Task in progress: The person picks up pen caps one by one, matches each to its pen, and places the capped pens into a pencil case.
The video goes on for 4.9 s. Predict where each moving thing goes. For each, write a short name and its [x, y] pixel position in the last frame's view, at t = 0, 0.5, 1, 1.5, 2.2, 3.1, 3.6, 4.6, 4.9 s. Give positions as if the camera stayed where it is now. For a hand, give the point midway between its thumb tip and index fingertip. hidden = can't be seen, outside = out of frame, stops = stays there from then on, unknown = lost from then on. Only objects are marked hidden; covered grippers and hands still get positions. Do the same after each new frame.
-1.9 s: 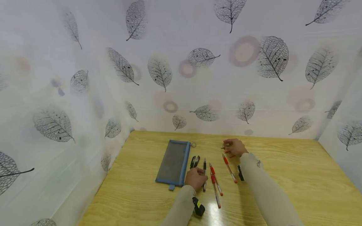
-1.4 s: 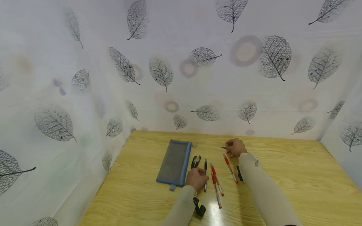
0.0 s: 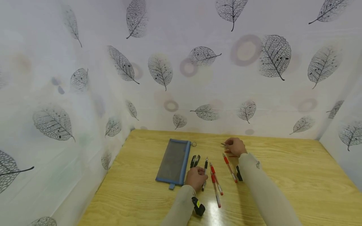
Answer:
black gel pen: [205, 173] [205, 174] [205, 177] [204, 180] [203, 183] [204, 183] [205, 185] [208, 189] [208, 187]
clear pen cap with black clip: [225, 144] [223, 145] [221, 148] [217, 153] [214, 161] [210, 165] [211, 169] stops
left hand: [207, 175] [207, 175] [206, 178] [206, 181] [205, 185] [206, 184] [208, 187] [211, 192] [211, 189]
right hand: [225, 145] [223, 145] [221, 147] [219, 151] [216, 156] [210, 162] [211, 165] stops

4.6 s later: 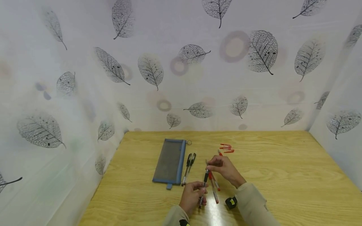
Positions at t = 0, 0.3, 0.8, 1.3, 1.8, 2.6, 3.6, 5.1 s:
black gel pen: [204, 186] [204, 184] [203, 178] [200, 170] [197, 167] [192, 167] stops
clear pen cap with black clip: [207, 169] [206, 167] [205, 160] [202, 156] [199, 155] stops
left hand: [207, 189] [207, 185] [204, 177] [200, 173] [197, 172] [201, 171] [209, 177] [209, 178]
right hand: [207, 167] [207, 165] [204, 159] [201, 154] [197, 154] [197, 152] [227, 144] [232, 153]

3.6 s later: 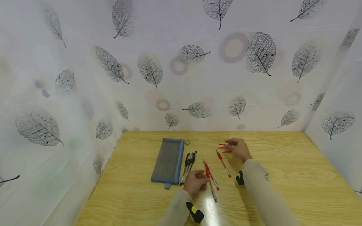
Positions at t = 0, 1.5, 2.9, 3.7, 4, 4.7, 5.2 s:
red gel pen: [211, 186] [208, 186] [207, 187] [204, 185] [204, 186] [203, 190] [204, 192]
clear pen cap with red clip: [227, 152] [227, 151] [231, 154] [233, 157] [230, 160] [224, 166] [218, 169]
right hand: [226, 144] [230, 153] [233, 155] [235, 155] [234, 158] [225, 160] [219, 163]

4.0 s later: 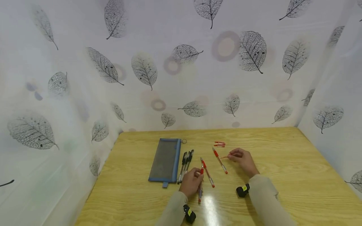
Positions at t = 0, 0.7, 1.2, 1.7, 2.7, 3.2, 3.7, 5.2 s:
clear pen cap with red clip: [226, 157] [219, 163] [214, 166] [209, 168] [206, 169] [205, 171] [204, 173] [201, 162]
left hand: [203, 174] [204, 176] [205, 178] [205, 179] [204, 179] [205, 180] [206, 183] [200, 176]
right hand: [229, 155] [221, 157] [215, 161] [211, 162] [206, 164] [205, 165] [205, 168] [200, 162]

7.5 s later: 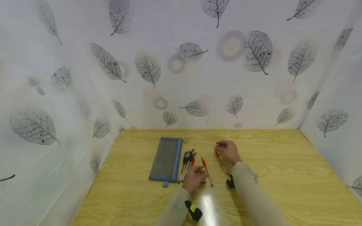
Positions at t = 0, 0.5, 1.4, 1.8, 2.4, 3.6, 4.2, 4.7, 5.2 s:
red gel pen: [207, 171] [207, 171] [208, 172] [206, 172] [208, 174] [206, 177] [203, 177] [204, 181] [207, 183]
clear pen cap with red clip: [220, 146] [220, 146] [220, 146] [222, 147] [223, 149] [227, 148] [231, 150] [231, 153] [228, 162]
left hand: [206, 171] [207, 171] [207, 169] [207, 171] [210, 176] [208, 175] [207, 174] [209, 177] [211, 180]
right hand: [216, 146] [225, 147] [224, 148] [223, 149] [225, 151] [229, 150] [235, 150] [235, 153] [231, 157]

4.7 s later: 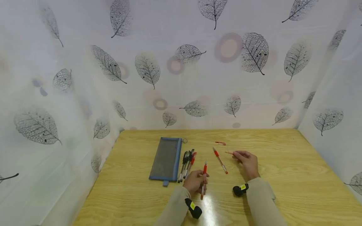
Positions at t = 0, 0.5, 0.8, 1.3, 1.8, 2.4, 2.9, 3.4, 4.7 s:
red gel pen: [204, 180] [206, 181] [206, 183] [206, 184] [207, 184] [208, 184] [209, 185] [211, 191] [210, 188]
clear pen cap with red clip: [230, 153] [227, 161] [222, 163] [217, 163] [215, 165] [213, 166] [213, 167] stops
left hand: [208, 176] [210, 179] [211, 180] [212, 182] [212, 182] [212, 181] [213, 182] [216, 186] [214, 183]
right hand: [234, 152] [230, 156] [225, 158] [219, 157] [216, 158] [213, 160] [213, 162] [212, 166] [212, 170]

